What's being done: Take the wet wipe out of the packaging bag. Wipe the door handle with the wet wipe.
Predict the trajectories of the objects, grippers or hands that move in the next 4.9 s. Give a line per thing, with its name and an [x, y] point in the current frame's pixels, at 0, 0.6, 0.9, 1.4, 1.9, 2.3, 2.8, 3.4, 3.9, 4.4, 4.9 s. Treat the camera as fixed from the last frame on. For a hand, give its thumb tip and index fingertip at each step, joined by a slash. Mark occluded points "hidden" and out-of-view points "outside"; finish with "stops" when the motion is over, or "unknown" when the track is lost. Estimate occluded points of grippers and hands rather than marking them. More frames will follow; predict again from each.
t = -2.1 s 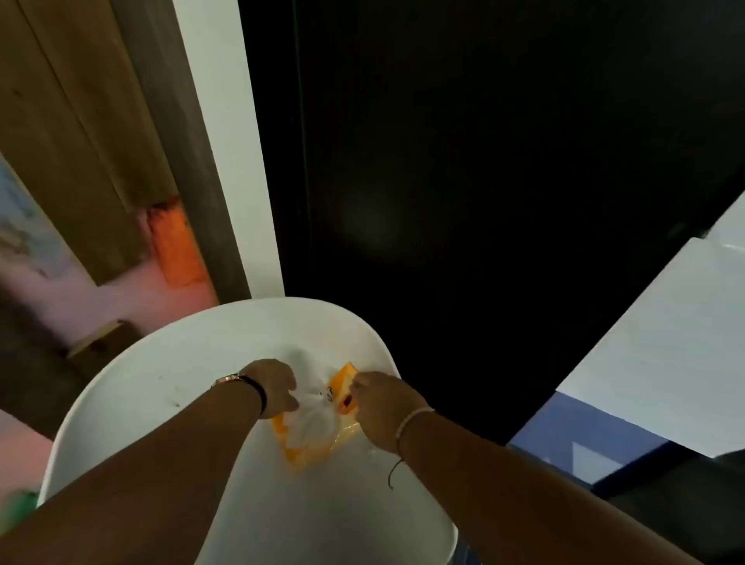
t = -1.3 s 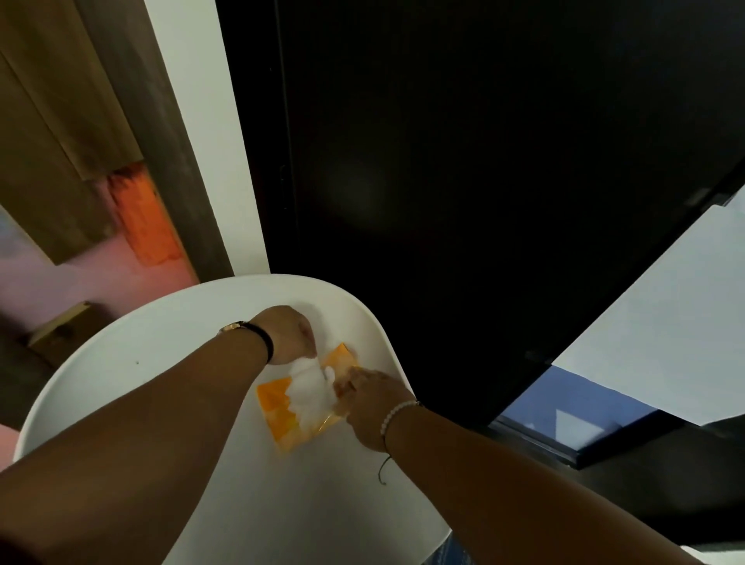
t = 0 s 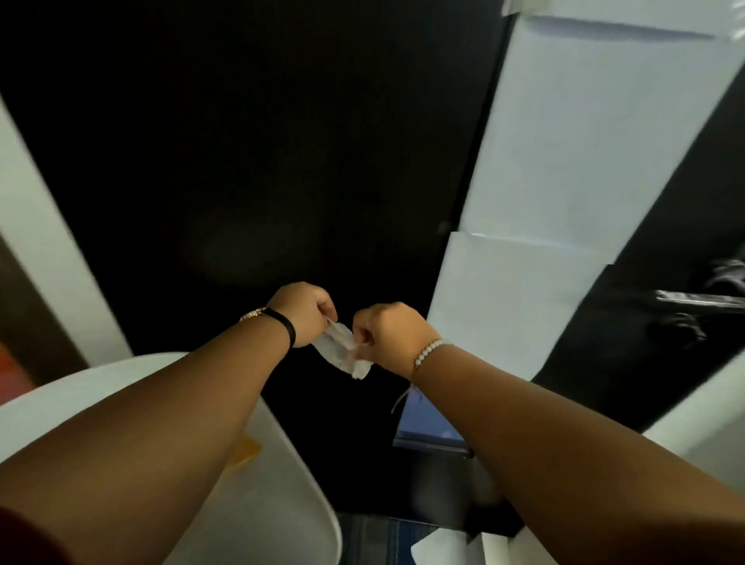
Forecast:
white wet wipe: [341, 350] [590, 357] [663, 332] [693, 315] [693, 332] [639, 319] [616, 313] [614, 321] [621, 320] [661, 324] [677, 329]
left hand: [326, 317]/[339, 321] [571, 320]/[597, 327] [640, 318]/[660, 311] [678, 285]/[668, 294] [666, 304]/[649, 296] [685, 277]/[631, 269] [658, 237]/[626, 268] [652, 255]/[635, 269] [652, 256]/[650, 263] [694, 258]/[673, 270] [706, 252]/[676, 273]
right hand: [351, 350]/[361, 339] [640, 340]/[648, 341] [731, 298]/[707, 308] [709, 296]/[727, 281] [715, 283]/[693, 271] [657, 298]/[650, 294] [632, 285]/[645, 302] [629, 293]/[644, 302] [636, 295]/[653, 307] [697, 290]/[693, 302] [719, 290]/[697, 296]

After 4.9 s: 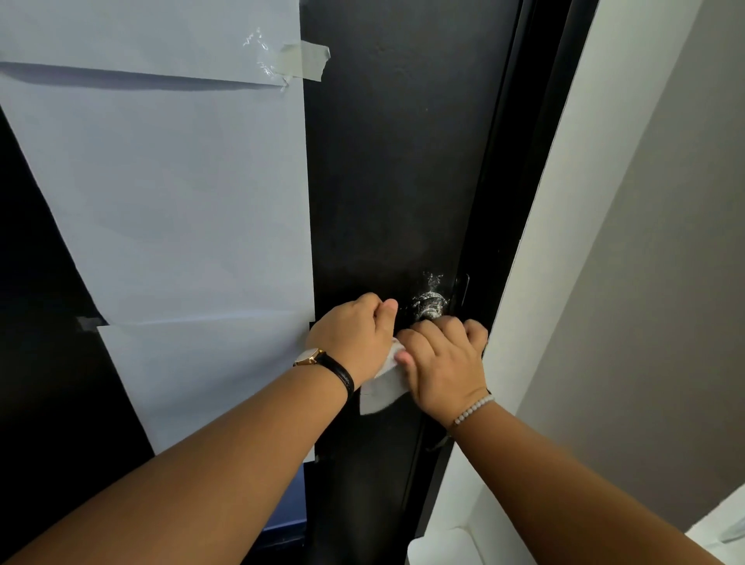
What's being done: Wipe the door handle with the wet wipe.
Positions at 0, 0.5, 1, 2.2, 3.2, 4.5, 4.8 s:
white wet wipe: [383, 382] [412, 365] [420, 352] [427, 351] [423, 352] [435, 348] [425, 307]
right hand: [402, 334]/[405, 337] [429, 337]/[421, 330] [439, 301]/[437, 305] [421, 313]/[430, 316] [436, 312]/[437, 337] [442, 299]/[445, 302] [431, 296]/[425, 293]

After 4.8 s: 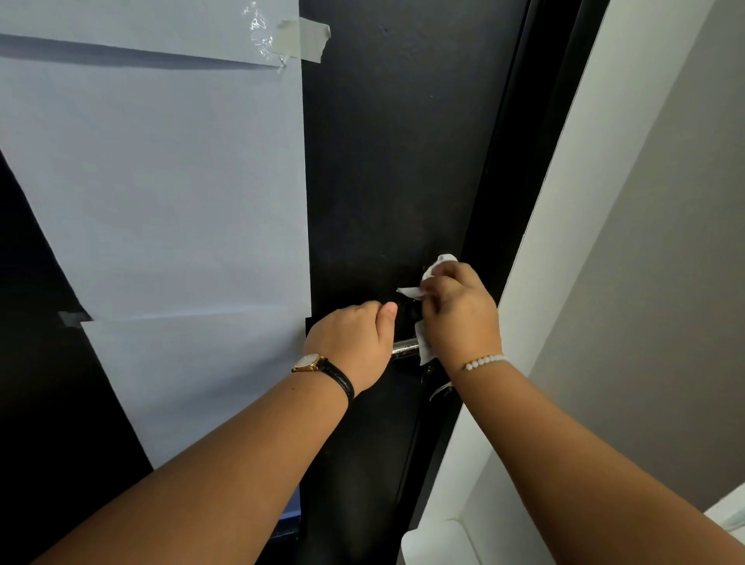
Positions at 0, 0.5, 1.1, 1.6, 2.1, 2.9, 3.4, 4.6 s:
white wet wipe: [425, 303] [414, 311] [403, 310] [432, 309] [441, 345] [439, 380] [418, 298] [424, 328]
left hand: [390, 296]/[381, 323] [385, 297]/[379, 320] [380, 296]/[374, 321] [382, 296]/[376, 320] [382, 295]/[377, 314] [351, 294]/[382, 322] [421, 310]/[420, 281] [407, 337]/[405, 348]
right hand: [431, 292]/[425, 288] [424, 293]/[414, 286] [408, 301]/[416, 309] [450, 292]/[438, 281] [418, 303]/[419, 315] [440, 308]/[436, 333] [419, 310]/[408, 308] [438, 315]/[430, 317]

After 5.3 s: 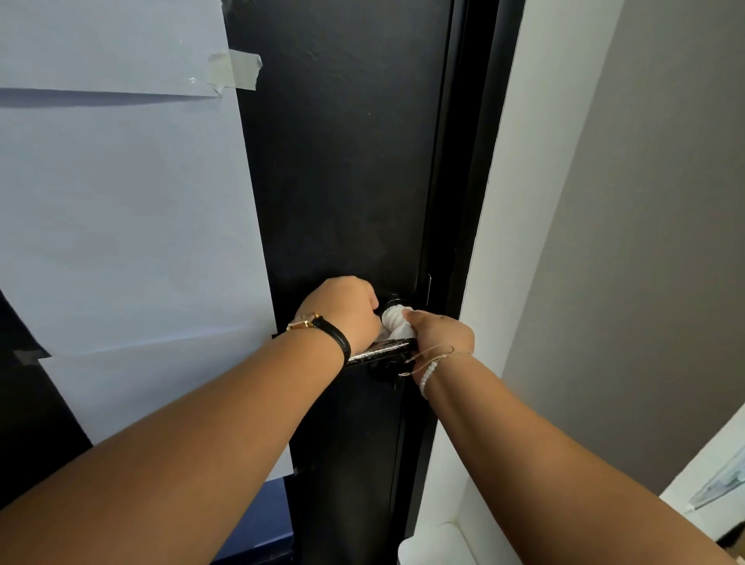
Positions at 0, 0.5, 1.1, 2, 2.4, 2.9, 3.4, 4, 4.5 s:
white wet wipe: [396, 323] [393, 324] [399, 334] [400, 344] [397, 335] [418, 363] [419, 357] [431, 335] [397, 309]
left hand: [373, 311]/[376, 304] [367, 310]/[380, 294] [387, 320]/[386, 323] [365, 322]/[372, 321] [360, 321]/[370, 320] [385, 314]/[407, 294] [375, 299]/[405, 288] [354, 312]/[375, 295] [360, 313]/[379, 289]
right hand: [408, 300]/[408, 317] [407, 314]/[401, 309] [392, 340]/[384, 327] [396, 330]/[393, 336] [407, 323]/[413, 338] [414, 335]/[409, 328] [421, 335]/[419, 332] [440, 320]/[442, 310] [400, 309]/[397, 297]

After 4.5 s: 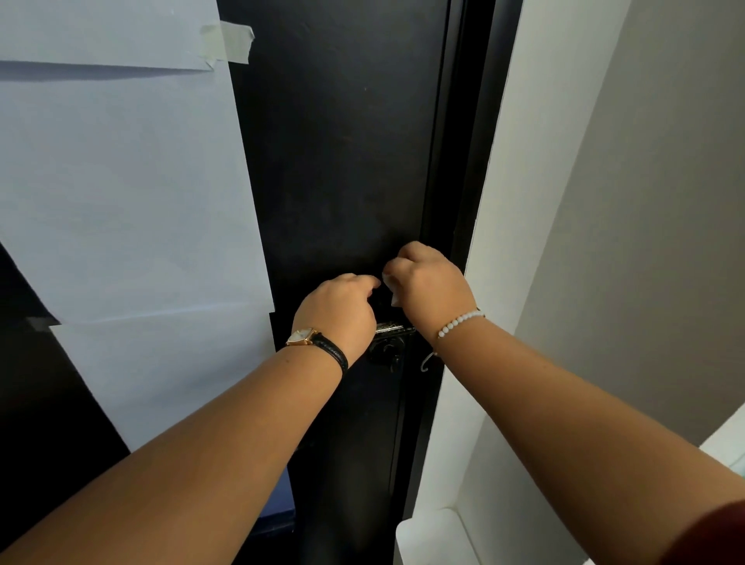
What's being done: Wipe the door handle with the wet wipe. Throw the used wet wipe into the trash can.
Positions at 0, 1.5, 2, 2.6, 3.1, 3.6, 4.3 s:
white wet wipe: [395, 292] [361, 298] [367, 307] [365, 292] [396, 272] [495, 326] [450, 512]
left hand: [356, 294]/[377, 272] [334, 299]/[354, 265] [347, 302]/[365, 265] [334, 302]/[350, 289] [363, 294]/[377, 265] [495, 332]/[476, 350] [429, 489]/[448, 477]
right hand: [397, 292]/[395, 280] [366, 288]/[353, 290] [371, 298]/[352, 286] [368, 290]/[386, 293] [414, 276]/[398, 267] [484, 295]/[478, 294] [472, 505]/[463, 505]

